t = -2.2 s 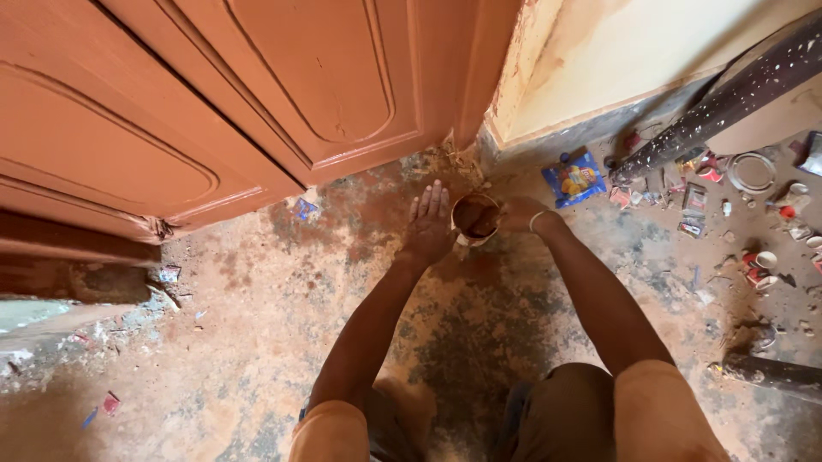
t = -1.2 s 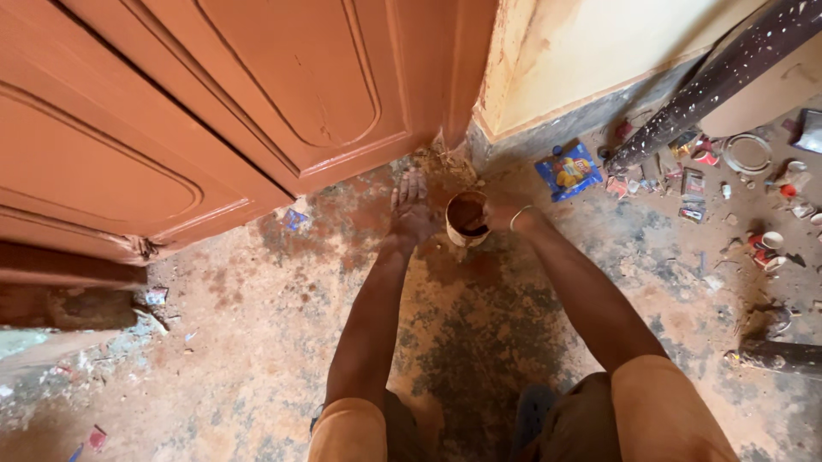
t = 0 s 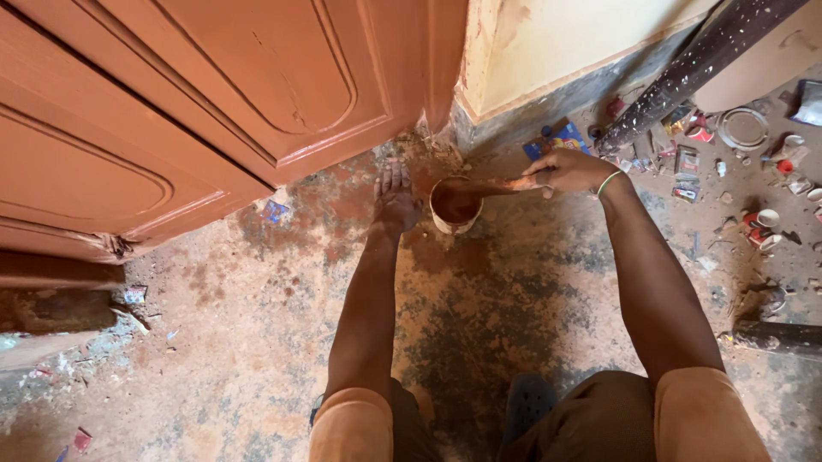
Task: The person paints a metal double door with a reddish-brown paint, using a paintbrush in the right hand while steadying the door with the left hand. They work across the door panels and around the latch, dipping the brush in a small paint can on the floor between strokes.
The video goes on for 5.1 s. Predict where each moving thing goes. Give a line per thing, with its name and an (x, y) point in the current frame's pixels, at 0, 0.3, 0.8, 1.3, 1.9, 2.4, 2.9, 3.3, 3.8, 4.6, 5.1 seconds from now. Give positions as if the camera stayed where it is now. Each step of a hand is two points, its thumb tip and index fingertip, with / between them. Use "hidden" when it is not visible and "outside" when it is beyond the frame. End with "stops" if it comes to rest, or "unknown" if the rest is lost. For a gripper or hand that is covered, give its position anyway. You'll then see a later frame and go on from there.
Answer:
paintbrush with paint-stained orange handle: (496, 187) (499, 193) (477, 188) (464, 202) (468, 126) hidden hidden hidden hidden hidden hidden
left hand: (429, 193)/(404, 150) (431, 192)/(407, 151) (423, 194)/(401, 155) (423, 188)/(400, 145) (381, 137)/(341, 70) outside unknown
right hand: (520, 183)/(516, 179) (528, 190)/(520, 184) (500, 185)/(493, 181) (473, 200)/(470, 194) (495, 136)/(483, 118) unknown

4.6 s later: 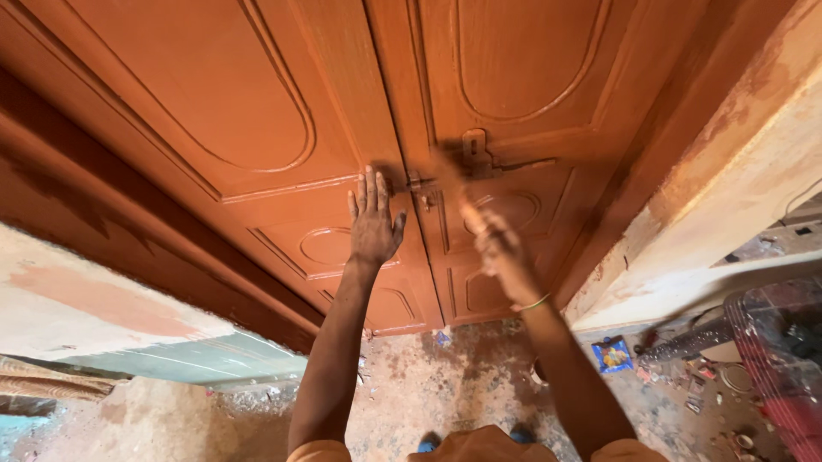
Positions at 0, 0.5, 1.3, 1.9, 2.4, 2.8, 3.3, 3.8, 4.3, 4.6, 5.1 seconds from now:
paintbrush with paint-stained orange handle: (464, 200) (516, 212) (527, 213) (471, 233) (409, 189) (405, 233) (406, 235) (387, 127) (389, 179) (351, 36) (335, 21)
left hand: (403, 212)/(378, 174) (419, 217)/(397, 180) (388, 230)/(369, 194) (400, 227)/(381, 190) (368, 234)/(345, 202) (359, 234)/(336, 200) (354, 230)/(332, 196) (358, 181)/(332, 140) (349, 173)/(320, 134) (343, 147)/(311, 102) (346, 142)/(311, 97)
right hand: (487, 227)/(478, 213) (526, 245)/(527, 225) (542, 245)/(540, 229) (480, 264)/(481, 245) (430, 241)/(425, 219) (412, 268)/(410, 253) (416, 259)/(408, 250) (402, 189)/(393, 171) (419, 185)/(404, 189) (388, 39)/(369, 38) (355, 71)/(353, 61)

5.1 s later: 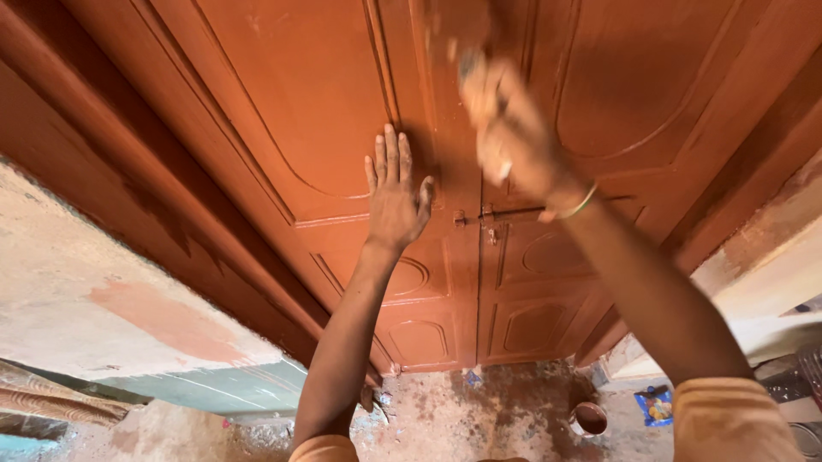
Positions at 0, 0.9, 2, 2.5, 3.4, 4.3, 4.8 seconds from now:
paintbrush with paint-stained orange handle: (470, 62) (453, 37) (565, 41) (528, 238) (627, 210) (568, 168) (602, 91)
left hand: (426, 177)/(399, 133) (383, 212)/(360, 163) (432, 191)/(410, 143) (486, 177)/(468, 128) (544, 165)/(529, 114) (505, 172)/(485, 124) (490, 176)/(470, 126)
right hand: (483, 110)/(479, 100) (461, 50)/(456, 8) (572, 82)/(567, 51) (544, 248)/(538, 244) (639, 218)/(631, 215) (576, 204)/(570, 192) (627, 109)/(615, 90)

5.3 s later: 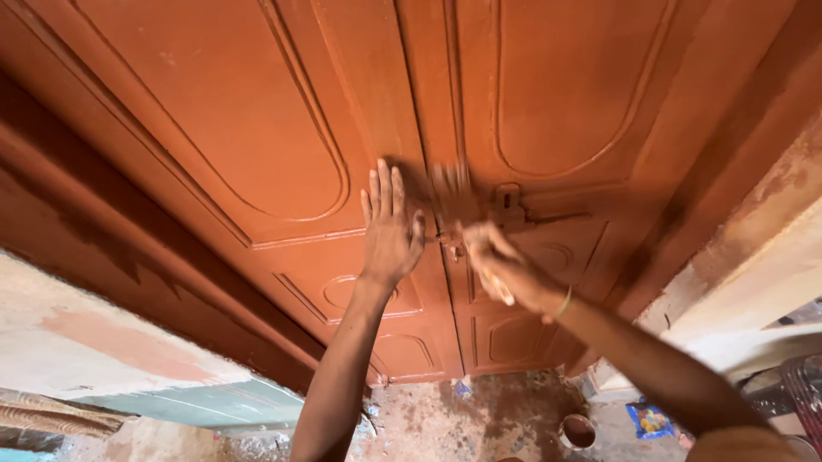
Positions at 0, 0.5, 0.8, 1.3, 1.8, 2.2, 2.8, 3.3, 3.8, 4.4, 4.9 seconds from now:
paintbrush with paint-stained orange handle: (467, 228) (483, 185) (459, 127) (404, 280) (411, 244) (442, 252) (441, 332) (393, 275) (420, 295) (464, 279) (387, 275)
left hand: (417, 213)/(393, 167) (417, 224)/(395, 179) (403, 225)/(378, 182) (364, 230)/(337, 197) (366, 247)/(340, 217) (379, 266)/(357, 234) (382, 286)/(359, 252) (347, 283)/(325, 258) (373, 288)/(351, 259) (349, 280)/(322, 251) (275, 276)/(259, 245)
right hand: (476, 254)/(469, 242) (502, 192)/(486, 184) (469, 180)/(461, 149) (405, 309)/(404, 289) (422, 272)/(417, 257) (441, 289)/(438, 279) (433, 342)/(438, 319) (399, 302)/(408, 272) (426, 340)/(437, 307) (464, 330)/(475, 295) (369, 314)/(390, 286)

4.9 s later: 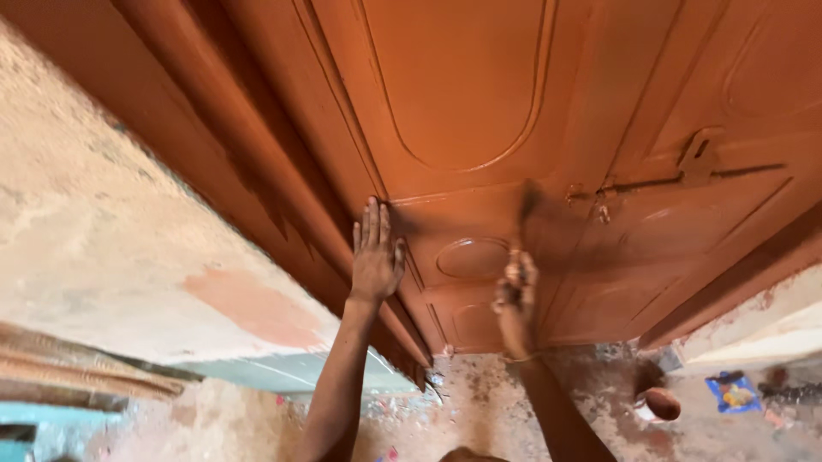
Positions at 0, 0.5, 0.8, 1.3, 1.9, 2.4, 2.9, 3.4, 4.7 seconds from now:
paintbrush with paint-stained orange handle: (520, 237) (445, 257) (575, 270) (424, 291) (515, 243) (530, 226) (446, 222) (578, 197) (379, 198)
right hand: (501, 279)/(522, 250) (461, 290)/(451, 274) (559, 297)/(565, 287) (433, 316)/(432, 301) (504, 281)/(511, 255) (526, 262)/(532, 235) (458, 272)/(461, 235) (556, 242)/(585, 213) (409, 246)/(407, 197)

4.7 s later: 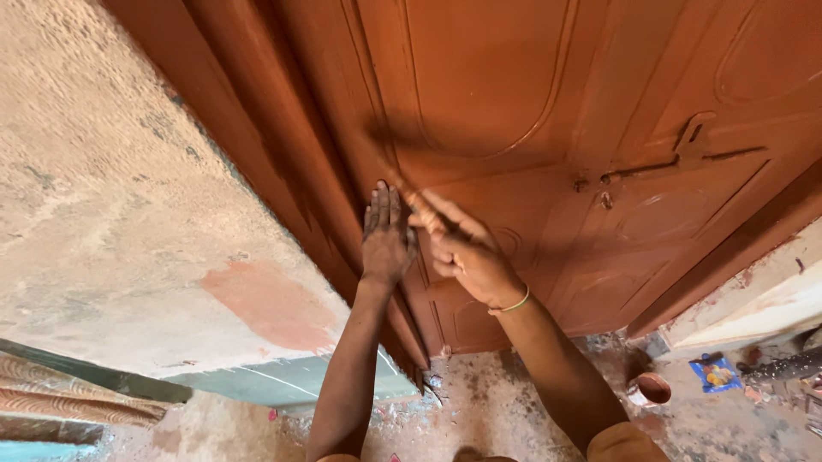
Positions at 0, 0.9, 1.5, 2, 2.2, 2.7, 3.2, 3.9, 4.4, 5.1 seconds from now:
paintbrush with paint-stained orange handle: (403, 187) (453, 243) (433, 172) (424, 293) (419, 282) (406, 213) (449, 272) (467, 279) (609, 183) (585, 275)
left hand: (405, 225)/(390, 186) (406, 223)/(391, 184) (408, 257)/(382, 217) (398, 264)/(372, 227) (392, 262)/(365, 227) (390, 264)/(367, 229) (389, 264)/(366, 228) (438, 256)/(415, 222) (462, 250)/(437, 216) (520, 252)/(495, 217)
right hand: (437, 233)/(429, 186) (470, 280)/(467, 252) (454, 238)/(452, 189) (423, 318)/(417, 285) (417, 303)/(413, 283) (414, 267)/(414, 225) (448, 291)/(447, 269) (478, 281)/(463, 272) (607, 224)/(618, 199) (570, 281)/(585, 255)

